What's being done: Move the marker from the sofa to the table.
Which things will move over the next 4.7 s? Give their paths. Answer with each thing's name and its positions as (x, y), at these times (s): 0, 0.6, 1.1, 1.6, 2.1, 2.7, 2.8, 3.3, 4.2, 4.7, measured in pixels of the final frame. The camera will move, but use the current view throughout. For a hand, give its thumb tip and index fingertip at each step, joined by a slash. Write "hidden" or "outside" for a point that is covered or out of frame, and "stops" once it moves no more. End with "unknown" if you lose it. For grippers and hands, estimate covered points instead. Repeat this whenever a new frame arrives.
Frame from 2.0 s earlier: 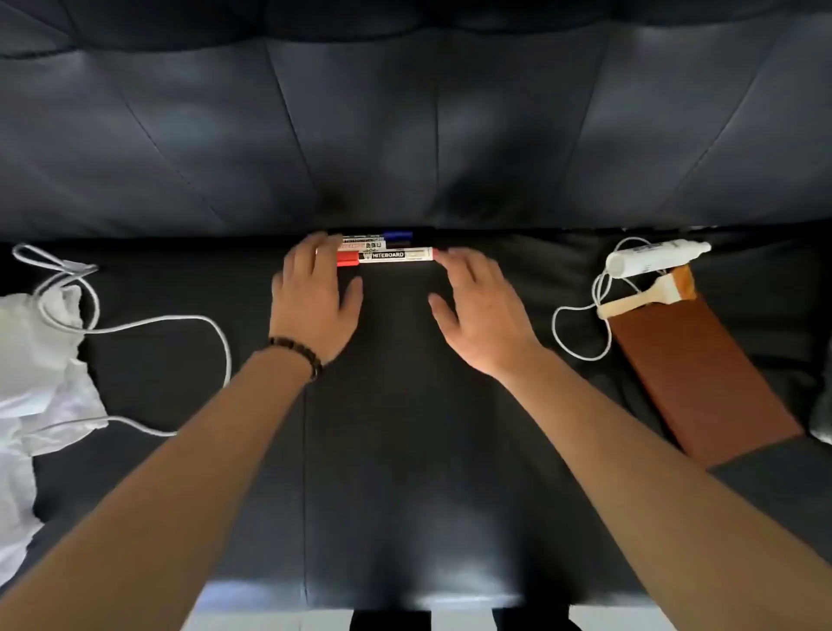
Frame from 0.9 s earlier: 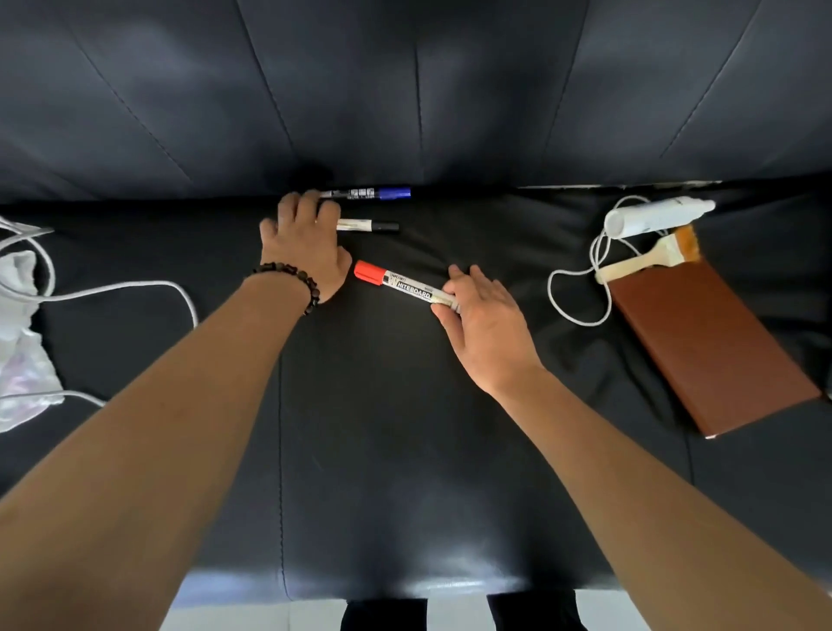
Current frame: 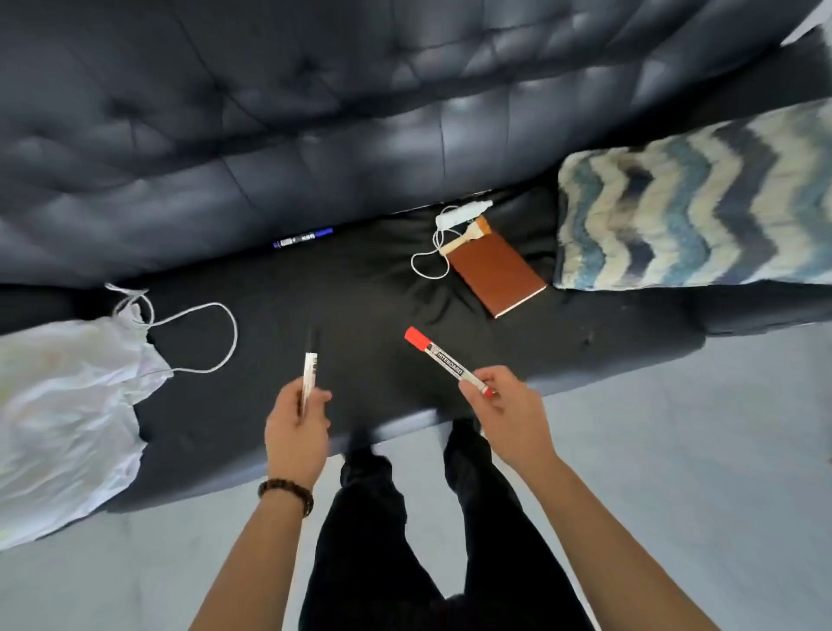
red-capped whiteboard marker: (449, 362) outside hidden hidden hidden hidden hidden outside outside outside
black-capped marker: (309, 373) outside hidden outside hidden hidden hidden outside outside outside
left hand: (318, 391)/(325, 387) outside unknown
right hand: (464, 381)/(470, 386) outside outside outside unknown

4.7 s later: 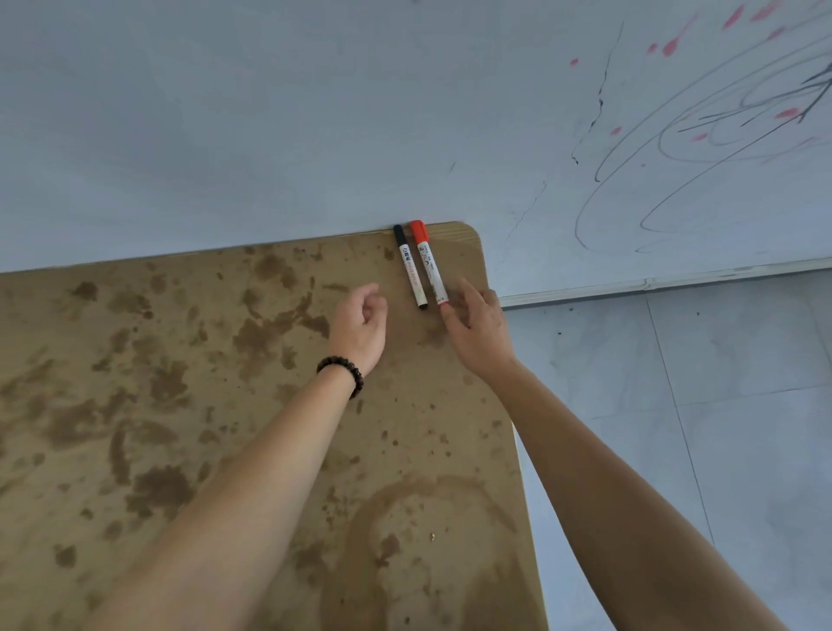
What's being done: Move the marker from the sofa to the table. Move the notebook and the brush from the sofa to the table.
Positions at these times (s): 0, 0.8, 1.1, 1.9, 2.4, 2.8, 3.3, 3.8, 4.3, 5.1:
left hand: (381, 297)/(378, 286) outside outside unknown
right hand: (447, 307)/(459, 281) outside outside unknown

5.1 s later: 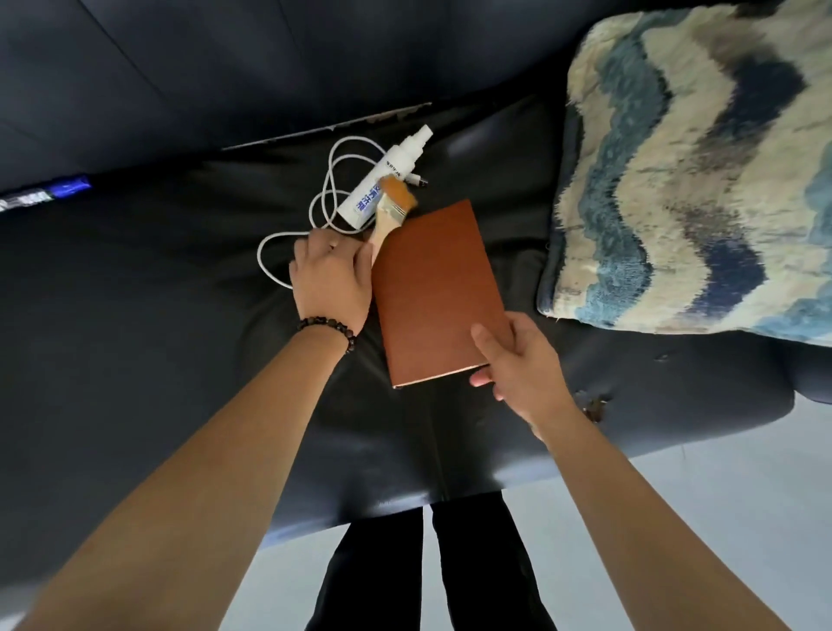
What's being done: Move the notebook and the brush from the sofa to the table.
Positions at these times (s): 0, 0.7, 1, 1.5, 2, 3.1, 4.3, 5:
brown notebook: (437, 293) hidden hidden hidden hidden hidden outside outside
wooden paintbrush with orange bristles: (386, 222) hidden hidden hidden hidden hidden outside outside

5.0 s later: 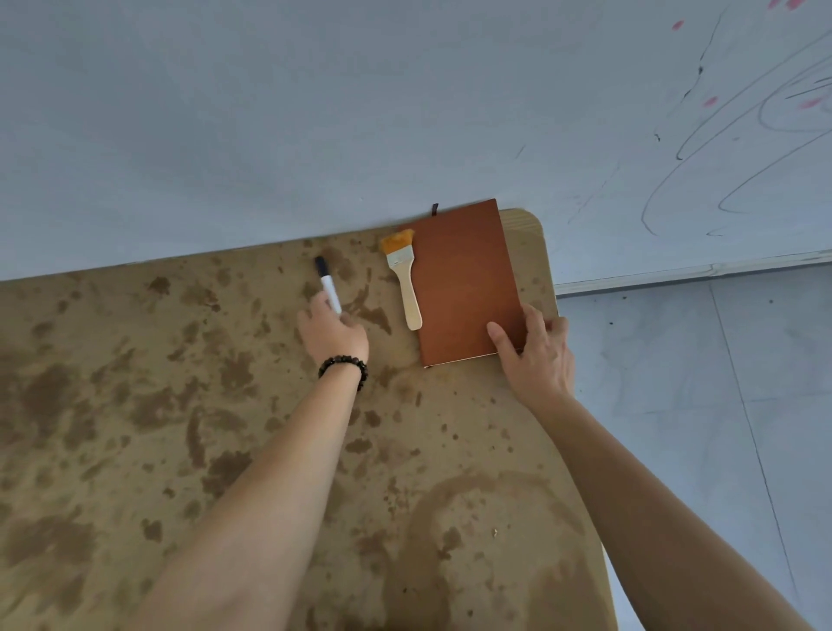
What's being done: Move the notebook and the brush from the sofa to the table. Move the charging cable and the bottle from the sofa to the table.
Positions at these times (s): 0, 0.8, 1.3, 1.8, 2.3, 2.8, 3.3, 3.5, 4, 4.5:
black-capped marker: (331, 295) (406, 268) (419, 278) (419, 278) hidden hidden hidden hidden hidden hidden
left hand: (341, 314)/(333, 297) (409, 290)/(410, 280) (373, 352)/(365, 324) outside unknown
right hand: (496, 323)/(526, 303) (514, 322)/(530, 340) (543, 371)/(557, 340) outside outside outside unknown

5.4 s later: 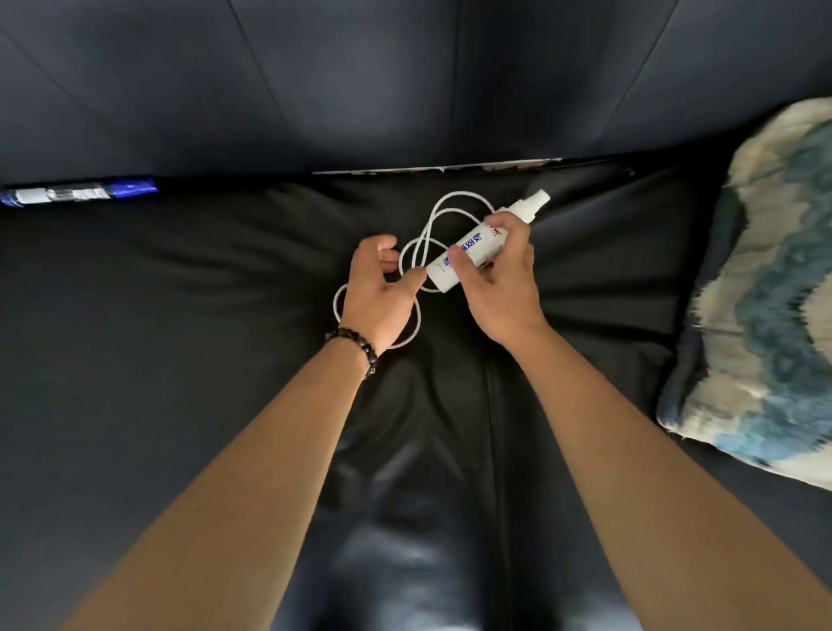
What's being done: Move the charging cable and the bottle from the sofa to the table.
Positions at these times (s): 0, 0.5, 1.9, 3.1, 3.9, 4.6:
white charging cable: (410, 267) (421, 317) hidden hidden hidden hidden
white spray bottle: (482, 243) (553, 330) hidden hidden hidden hidden
left hand: (422, 272)/(395, 243) (426, 326)/(410, 315) unknown
right hand: (455, 250)/(484, 219) (536, 347)/(568, 298) unknown

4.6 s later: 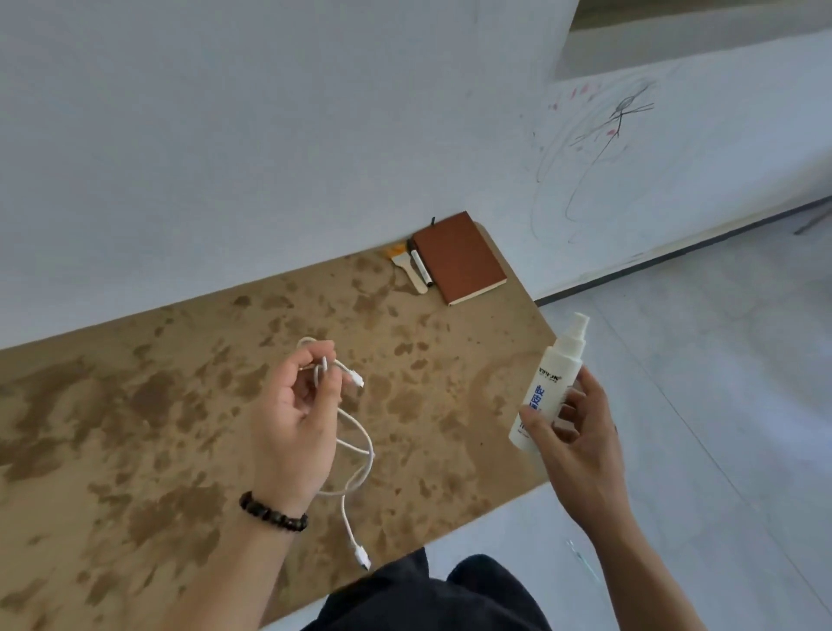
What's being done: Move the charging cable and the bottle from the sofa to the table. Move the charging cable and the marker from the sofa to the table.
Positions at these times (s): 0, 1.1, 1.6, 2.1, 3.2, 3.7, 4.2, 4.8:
white charging cable: (341, 429) (391, 254) (386, 256) (389, 250) (408, 333) hidden hidden hidden
white spray bottle: (549, 385) (423, 234) (397, 233) (402, 240) (402, 240) hidden hidden hidden
left hand: (335, 360)/(337, 342) (385, 272)/(375, 258) (380, 291)/(377, 300) (382, 278)/(383, 280) outside unknown
right hand: (521, 406)/(566, 357) (419, 248)/(427, 231) (397, 246)/(401, 229) (421, 260)/(422, 247) (346, 503)/(322, 453) outside unknown

